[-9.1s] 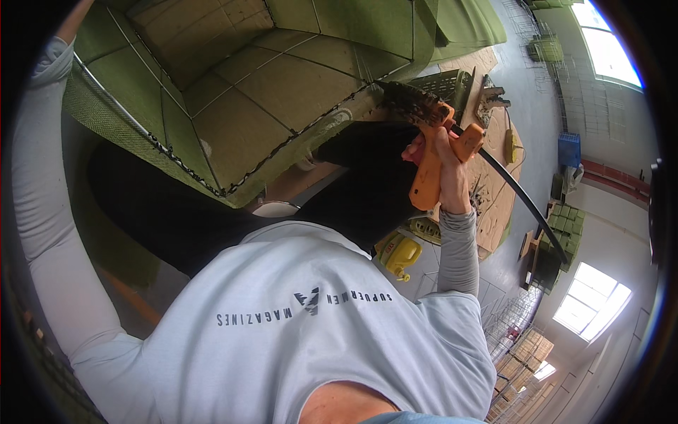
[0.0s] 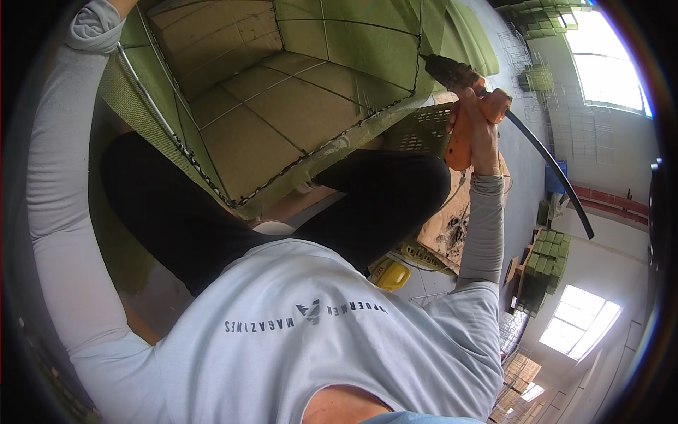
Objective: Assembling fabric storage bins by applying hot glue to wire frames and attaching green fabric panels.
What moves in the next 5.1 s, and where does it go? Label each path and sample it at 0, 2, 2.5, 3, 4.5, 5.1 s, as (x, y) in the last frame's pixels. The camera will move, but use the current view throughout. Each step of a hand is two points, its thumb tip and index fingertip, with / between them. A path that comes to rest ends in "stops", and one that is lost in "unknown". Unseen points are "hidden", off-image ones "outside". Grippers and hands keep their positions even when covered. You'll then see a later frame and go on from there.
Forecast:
orange hot glue gun: (467, 101) (459, 124) (467, 95) (465, 82) (473, 63) (477, 56)
right hand: (467, 89)/(457, 98) (459, 115)/(454, 117) (470, 85)/(459, 89) (466, 70)/(456, 78) (474, 50)/(460, 58) (476, 41)/(465, 51)

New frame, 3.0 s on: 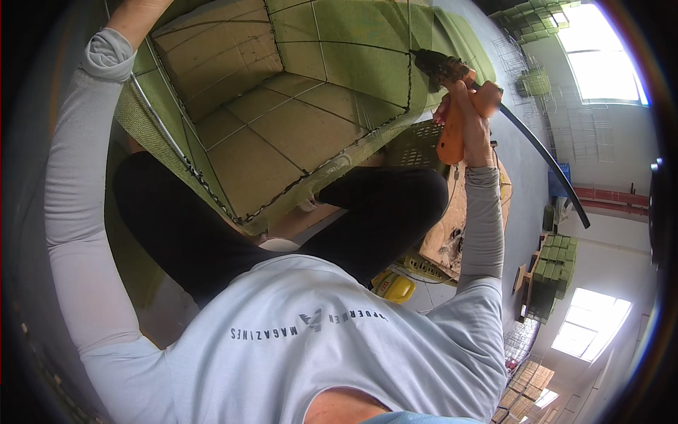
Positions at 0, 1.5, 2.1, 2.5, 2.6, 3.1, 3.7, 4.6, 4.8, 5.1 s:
orange hot glue gun: (456, 95) (461, 74) (466, 65) (468, 61) (465, 59) (469, 59) (516, 121) (488, 209) (479, 195) (479, 195)
green fabric bin with wire frame: (270, 98) (276, 95) (275, 91) (278, 91) (272, 92) (273, 91) (262, 84) (219, 33) (228, 37) (220, 16)
right hand: (456, 84)/(447, 92) (462, 63)/(450, 72) (463, 55)/(454, 65) (466, 53)/(457, 62) (463, 50)/(454, 59) (464, 48)/(453, 56) (504, 110)/(477, 100) (477, 203)/(468, 190) (469, 198)/(466, 196) (430, 61)/(406, 53)

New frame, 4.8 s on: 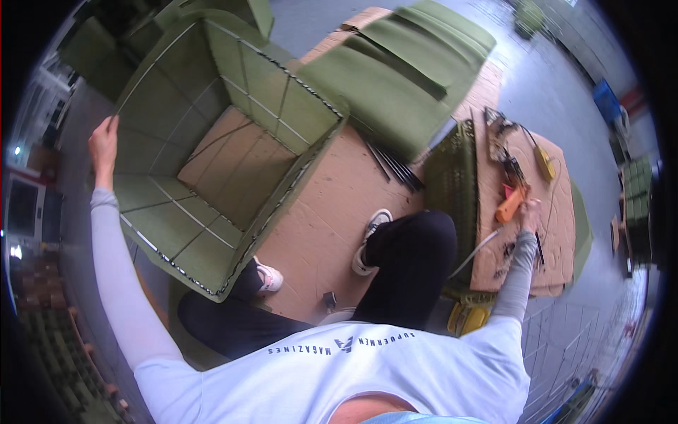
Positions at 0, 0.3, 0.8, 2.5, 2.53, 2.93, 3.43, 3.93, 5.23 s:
green fabric bin with wire frame: (225, 154) (209, 139) (182, 131) (232, 172) stops
left hand: (115, 117)/(112, 117) (114, 106)/(112, 113) (93, 140)/(96, 140) (99, 307)/(104, 269) (104, 308)/(108, 273) (171, 302)/(204, 296) (215, 272)/(244, 274) (229, 270)/(262, 276) (262, 242)/(239, 211)
right hand: (522, 185)/(520, 183) (384, 78)/(366, 84) (264, 59)/(249, 69) (501, 133)/(499, 125) (516, 145)/(513, 143) (537, 279)/(535, 291) (487, 338)/(477, 337) (500, 341)/(488, 351) (271, 223)/(243, 201)

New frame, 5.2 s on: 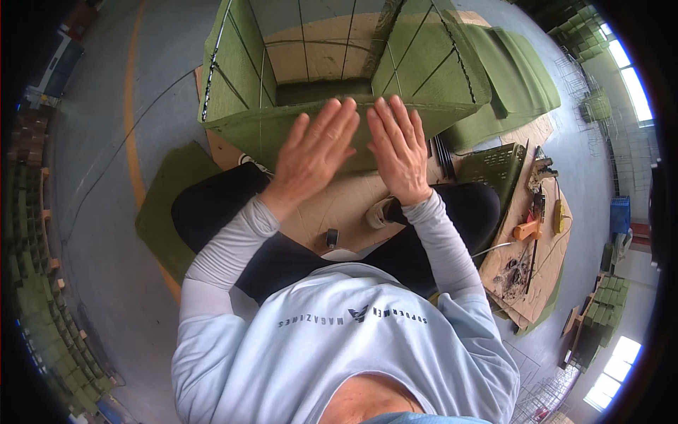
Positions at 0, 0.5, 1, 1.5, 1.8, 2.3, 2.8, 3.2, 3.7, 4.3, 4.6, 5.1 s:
green fabric bin with wire frame: (339, 69) (334, 72) (332, 71) (327, 73) (333, 74) (336, 71) (325, 73) (317, 69) (346, 71) (335, 75) (353, 77) (368, 97)
left hand: (350, 154)/(355, 115) (358, 116)/(348, 89) (328, 138)/(327, 93) (339, 121)/(310, 100) (340, 105)/(320, 83) (344, 117)/(341, 103) (284, 121)/(289, 97) (303, 115)/(294, 112) (362, 101)/(352, 100) (271, 146)/(273, 129) (313, 139)/(310, 135) (291, 178)/(297, 165)
right hand: (372, 142)/(369, 109) (366, 115)/(365, 106) (371, 128)/(366, 95) (334, 119)/(337, 108) (341, 82)/(336, 82) (404, 112)/(400, 106) (366, 106)/(361, 81) (323, 111)/(340, 114) (360, 97)/(372, 98) (324, 128)/(322, 114) (357, 123)/(364, 119) (388, 135)/(389, 121)

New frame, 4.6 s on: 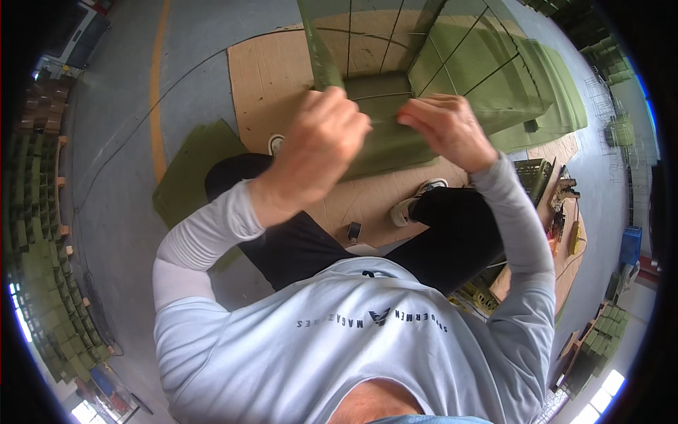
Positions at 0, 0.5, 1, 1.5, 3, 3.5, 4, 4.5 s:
green fabric bin with wire frame: (408, 74) (421, 96) (416, 91) (411, 81) (412, 70) (419, 76) (418, 81) (414, 76)
left hand: (360, 132)/(358, 127) (337, 170)/(349, 158) (361, 154)/(371, 145) (323, 139)/(333, 123) (406, 130)/(341, 119) (349, 113)/(350, 81) (378, 119)/(358, 102) (373, 134)/(362, 119)
right hand: (404, 120)/(411, 117) (436, 137)/(439, 124) (384, 170)/(398, 164) (368, 180)/(372, 151) (339, 156)/(369, 147) (365, 157)/(385, 118) (353, 156)/(388, 152) (361, 145)/(378, 152)

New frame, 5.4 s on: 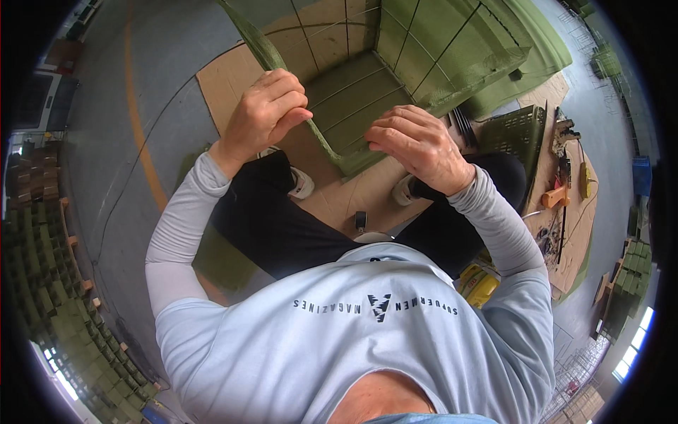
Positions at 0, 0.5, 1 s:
left hand: (317, 117)/(298, 105) (317, 128)/(302, 108) (312, 101)/(295, 100)
right hand: (377, 147)/(375, 132) (367, 150)/(374, 138) (431, 125)/(428, 107)

